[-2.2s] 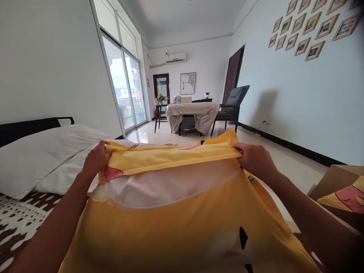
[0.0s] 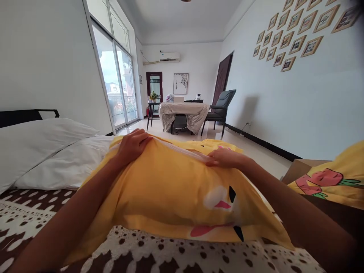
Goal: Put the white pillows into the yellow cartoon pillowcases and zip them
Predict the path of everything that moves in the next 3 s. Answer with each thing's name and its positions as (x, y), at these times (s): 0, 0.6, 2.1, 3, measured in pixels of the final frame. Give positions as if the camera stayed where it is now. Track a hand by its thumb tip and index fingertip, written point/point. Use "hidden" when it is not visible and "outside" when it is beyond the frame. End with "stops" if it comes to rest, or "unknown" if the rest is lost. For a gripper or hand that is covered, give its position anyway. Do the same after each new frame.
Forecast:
yellow cartoon pillowcase: (176, 186) (168, 163) (172, 155) (163, 191)
white pillow: (179, 151) (169, 178) (171, 159) (154, 176)
left hand: (150, 138)/(146, 145) (143, 177)/(142, 182) (145, 150)/(139, 161) (183, 199)/(189, 190)
right hand: (206, 161)/(212, 164) (205, 173)/(201, 175) (197, 158)/(201, 157) (196, 175)/(198, 174)

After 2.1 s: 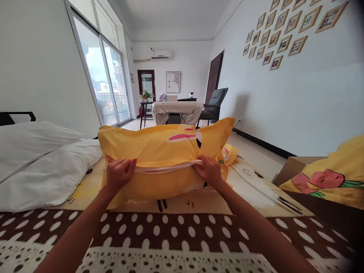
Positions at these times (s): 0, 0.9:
yellow cartoon pillowcase: (165, 163) (156, 212)
white pillow: (165, 168) (143, 193)
left hand: (133, 160)/(126, 173) (180, 225)/(187, 210)
right hand: (194, 165)/(198, 163) (193, 187)/(195, 184)

